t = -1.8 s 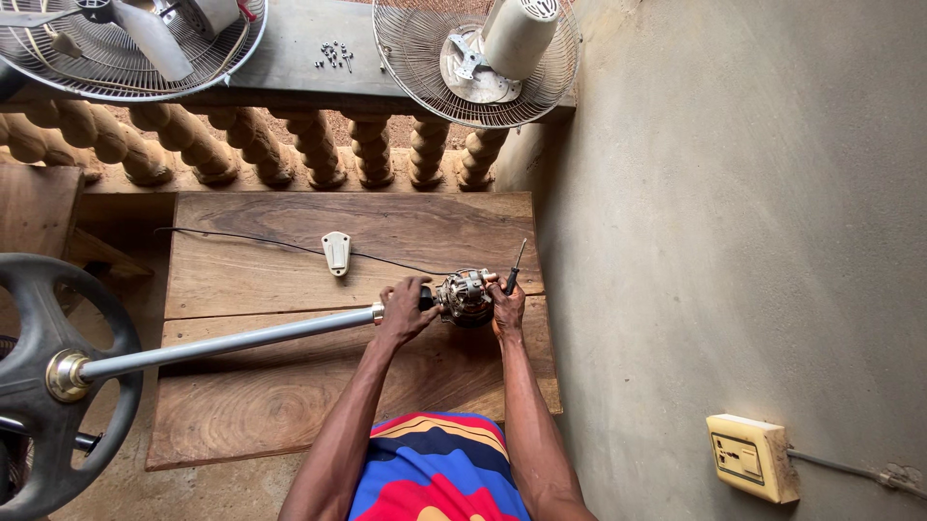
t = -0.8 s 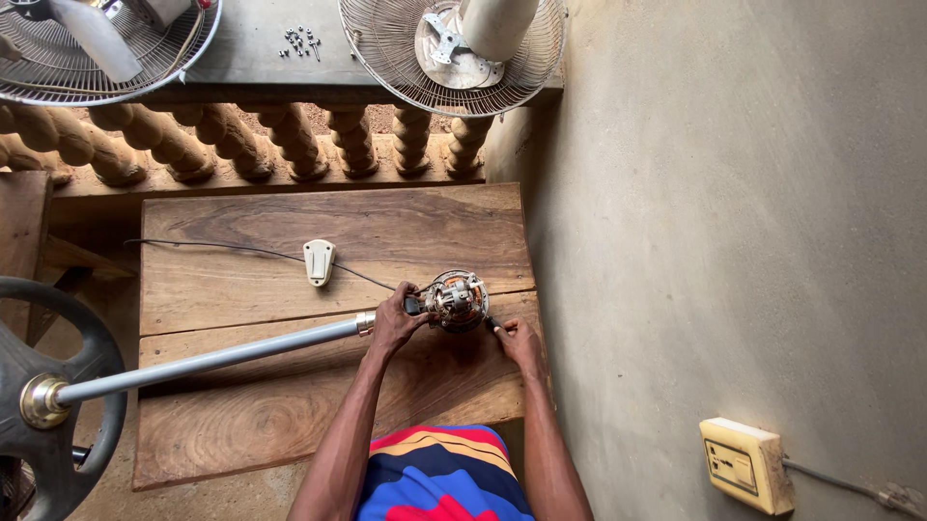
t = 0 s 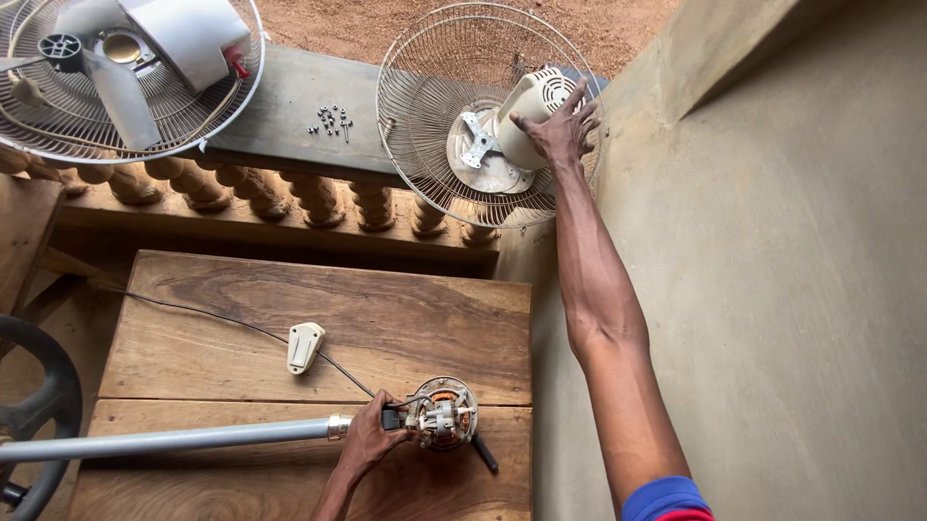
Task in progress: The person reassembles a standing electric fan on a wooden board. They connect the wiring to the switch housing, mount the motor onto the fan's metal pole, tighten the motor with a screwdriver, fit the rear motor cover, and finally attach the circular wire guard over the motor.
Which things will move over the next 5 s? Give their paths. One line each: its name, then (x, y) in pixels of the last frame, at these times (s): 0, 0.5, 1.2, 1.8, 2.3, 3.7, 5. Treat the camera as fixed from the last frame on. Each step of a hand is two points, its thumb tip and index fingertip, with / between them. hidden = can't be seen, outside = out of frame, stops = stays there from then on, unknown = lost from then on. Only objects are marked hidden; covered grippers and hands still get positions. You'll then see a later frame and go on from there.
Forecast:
standing fan pole with base and motor: (196, 437) (177, 444) (157, 462) (149, 468) (149, 467) (156, 464) (160, 464)
cream vented rear motor cover: (539, 116) (562, 198) (420, 502) (412, 474) (405, 478) (416, 458) (419, 461)
left hand: (418, 435)/(396, 408) (415, 438)/(395, 410) (417, 436)/(397, 409) (394, 440)/(396, 418) (396, 437)/(388, 417) (401, 405)/(397, 405) (408, 460)/(409, 391)
right hand: (507, 112)/(594, 63) (569, 229)/(644, 166) (461, 504)/(464, 412) (441, 485)/(436, 399) (431, 492)/(423, 414) (442, 471)/(429, 404) (437, 471)/(421, 404)

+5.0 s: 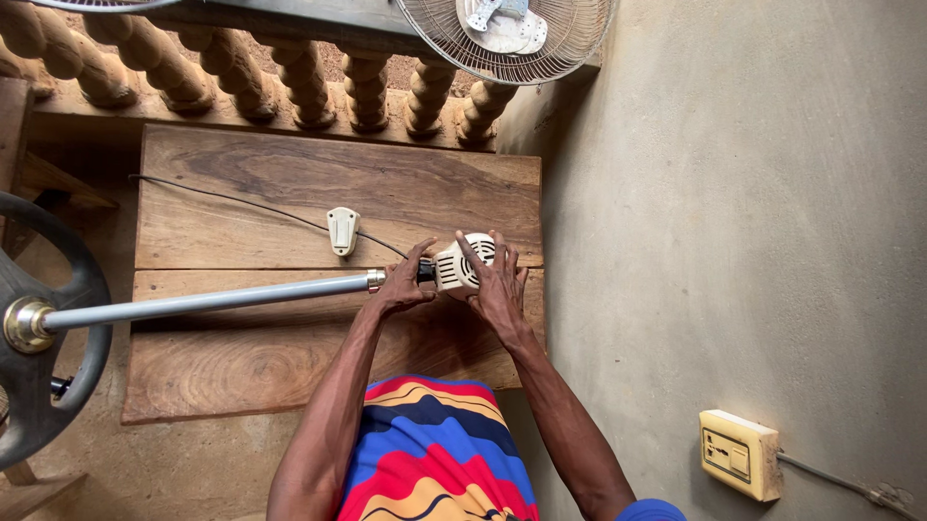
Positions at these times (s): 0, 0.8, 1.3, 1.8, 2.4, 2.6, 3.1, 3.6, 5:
standing fan pole with base and motor: (220, 300) (224, 302) (221, 303) (227, 306) (229, 305) (233, 306) (252, 297) (213, 278) (211, 275)
cream vented rear motor cover: (466, 265) (467, 262) (466, 265) (466, 268) (468, 270) (472, 269) (484, 258) (469, 250) (471, 252)
left hand: (441, 299)/(437, 238) (445, 296)/(441, 251) (444, 293)/(439, 250) (443, 297)/(439, 253) (441, 299)/(436, 256) (447, 296)/(428, 242) (490, 246)/(477, 224) (474, 243)/(463, 221) (467, 224)/(474, 218)
right hand: (470, 300)/(456, 235) (471, 306)/(459, 245) (459, 306)/(461, 245) (497, 241)/(494, 230) (466, 275)/(479, 241) (455, 287)/(488, 237) (473, 273)/(498, 227) (496, 195)/(489, 180) (483, 196)/(473, 180)

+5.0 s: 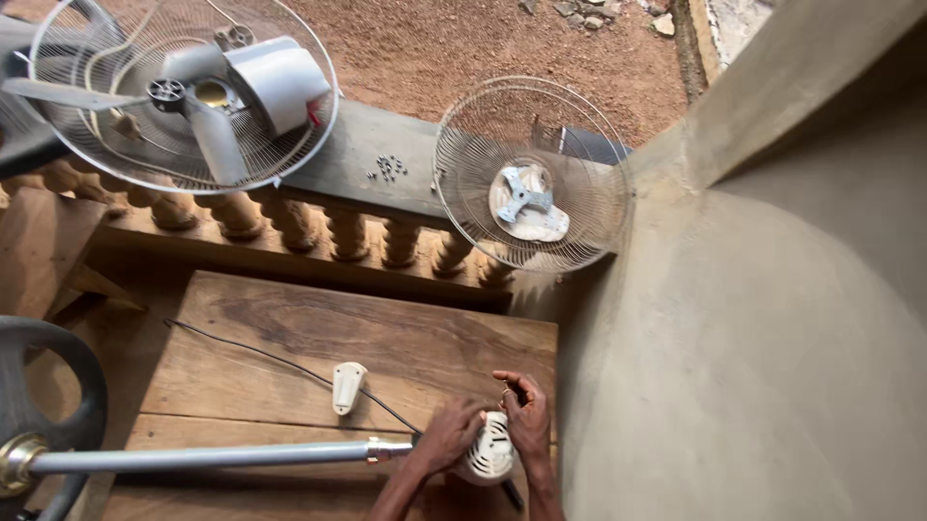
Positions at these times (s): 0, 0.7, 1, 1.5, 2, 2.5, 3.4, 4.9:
standing fan pole with base and motor: (217, 457) (240, 491) (227, 495) (223, 494) (218, 507) stops
cream vented rear motor cover: (487, 447) (488, 466) (486, 463) (487, 463) (491, 466) (494, 476) stops
black-handled screwdriver: (511, 493) hidden hidden hidden (511, 490) (586, 490) (535, 488) (507, 461)
small metal screw: (504, 388) (492, 463) (493, 459) (495, 461) hidden hidden hidden hidden
left hand: (485, 416)/(493, 406) (478, 415)/(481, 412) (477, 411)/(478, 408) (479, 411)/(481, 410) (493, 424)/(488, 419) (500, 457)/(500, 431) (499, 454)/(500, 429) (485, 452)/(496, 429)
right hand: (503, 386)/(495, 369) (495, 465)/(492, 449) (497, 470)/(496, 452) (492, 462)/(502, 457) (516, 480)/(531, 475) (580, 477)/(581, 471) (519, 478)/(523, 464) (506, 454)/(516, 442)

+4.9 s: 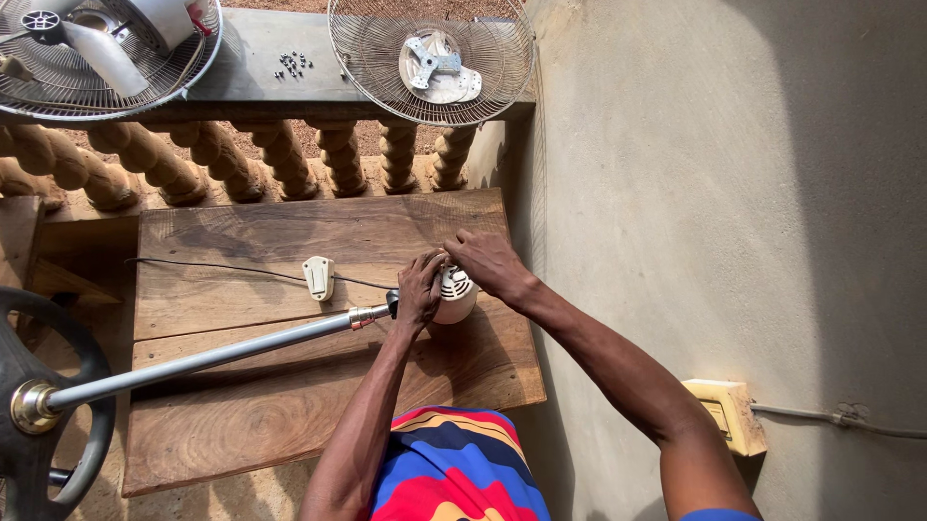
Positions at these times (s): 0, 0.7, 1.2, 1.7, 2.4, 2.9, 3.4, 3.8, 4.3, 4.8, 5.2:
standing fan pole with base and motor: (214, 357) (216, 355) (216, 356) (215, 357) (212, 357) (210, 357) (222, 352) (247, 345) (227, 332) (229, 332) (211, 333)
cream vented rear motor cover: (453, 294) (452, 293) (451, 297) (451, 297) (451, 293) (452, 286) (456, 282) (454, 285) (447, 281) (438, 270) (424, 277)
black-handled screwdriver: (452, 260) hidden hidden hidden hidden (461, 249) (490, 336) (488, 338) (490, 348) stops
left hand: (440, 273)/(445, 254) (439, 273)/(442, 253) (439, 275)/(441, 260) (438, 274)/(440, 254) (438, 271)/(441, 251) (436, 276)/(449, 251) (478, 292)/(462, 255) (467, 279)/(445, 250) (434, 270)/(432, 258) (422, 246)/(431, 240) (418, 230)/(425, 237)
right hand: (453, 262)/(460, 252) (444, 249)/(449, 246) (436, 252)/(449, 256) (441, 248)/(455, 255) (455, 243)/(457, 253) (463, 236)/(478, 246) (491, 337)/(495, 326) (490, 341)/(494, 335) (504, 281)/(502, 274) (327, 141)/(328, 114) (315, 97)/(341, 76)

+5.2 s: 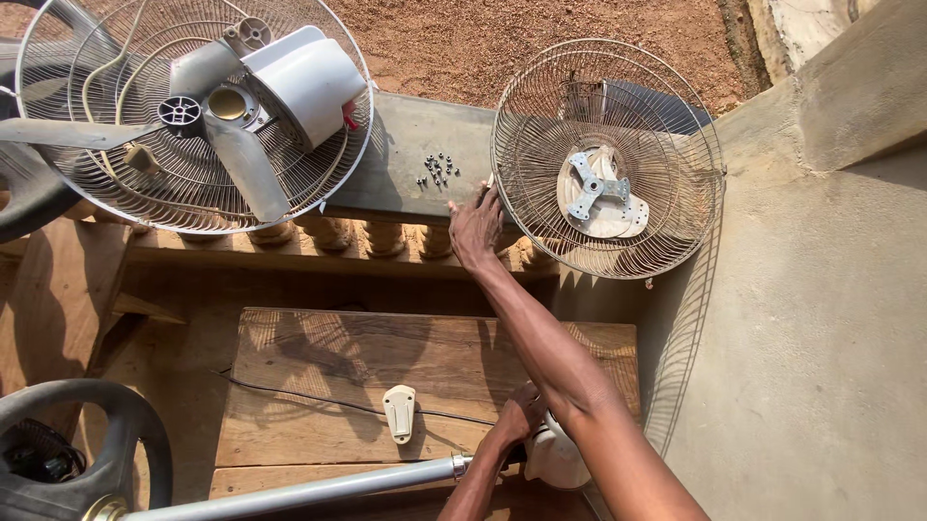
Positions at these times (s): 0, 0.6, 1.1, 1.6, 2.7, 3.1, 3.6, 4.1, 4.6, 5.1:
standing fan pole with base and motor: (304, 493) outside outside outside outside outside outside outside outside outside
cream vented rear motor cover: (553, 456) (558, 435) (566, 463) (585, 513) (581, 494) (580, 490) (581, 484) (580, 472) (574, 471) (555, 459)
small cream oscillation knob: (490, 182) (621, 406) (610, 474) (630, 503) (621, 491) (619, 487) (618, 482) (620, 480) (610, 476) (618, 478)
left hand: (553, 392)/(555, 392) (574, 387)/(569, 382) (612, 474)/(585, 429) outside outside/(607, 489) outside/(602, 483) outside/(602, 476) (623, 505)/(599, 460) (618, 512)/(591, 463) (546, 491)/(525, 456)
right hand: (451, 199)/(485, 177) (631, 385)/(631, 385) (604, 472)/(607, 454) (622, 495)/(624, 469) (624, 479)/(624, 470) (613, 474)/(614, 467) (624, 478)/(615, 465) (617, 478)/(615, 459) (620, 481)/(613, 472) outside/(621, 461)

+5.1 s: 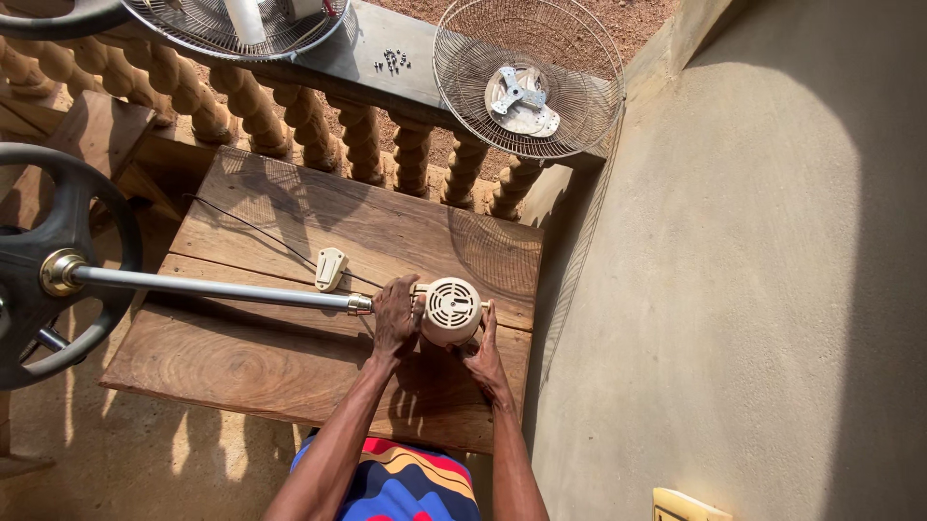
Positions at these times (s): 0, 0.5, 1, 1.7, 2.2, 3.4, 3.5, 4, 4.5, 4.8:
standing fan pole with base and motor: (225, 288) (219, 280) (217, 281) (198, 273) (192, 271) (201, 272) stops
cream vented rear motor cover: (450, 310) (449, 278) (452, 281) (427, 282) (407, 318) (413, 314) stops
small cream oscillation knob: (487, 305) (485, 266) hidden hidden hidden hidden hidden hidden hidden hidden
left hand: (423, 297)/(416, 278) (384, 317)/(384, 284) (377, 303)/(384, 280) (366, 315)/(363, 308) (359, 323)/(345, 310) (204, 268)/(203, 276) (206, 273)/(203, 283) (326, 262)/(312, 256) (348, 274)/(343, 266) (334, 260)/(333, 254)
right hand: (449, 349)/(495, 302) (442, 310)/(480, 275) (435, 316)/(478, 284) (437, 287)/(467, 301) (416, 302)/(446, 326) (471, 328)/(477, 334) (474, 332)/(478, 337) (473, 312)/(485, 309) (478, 323)/(483, 320) (482, 304)/(484, 303)

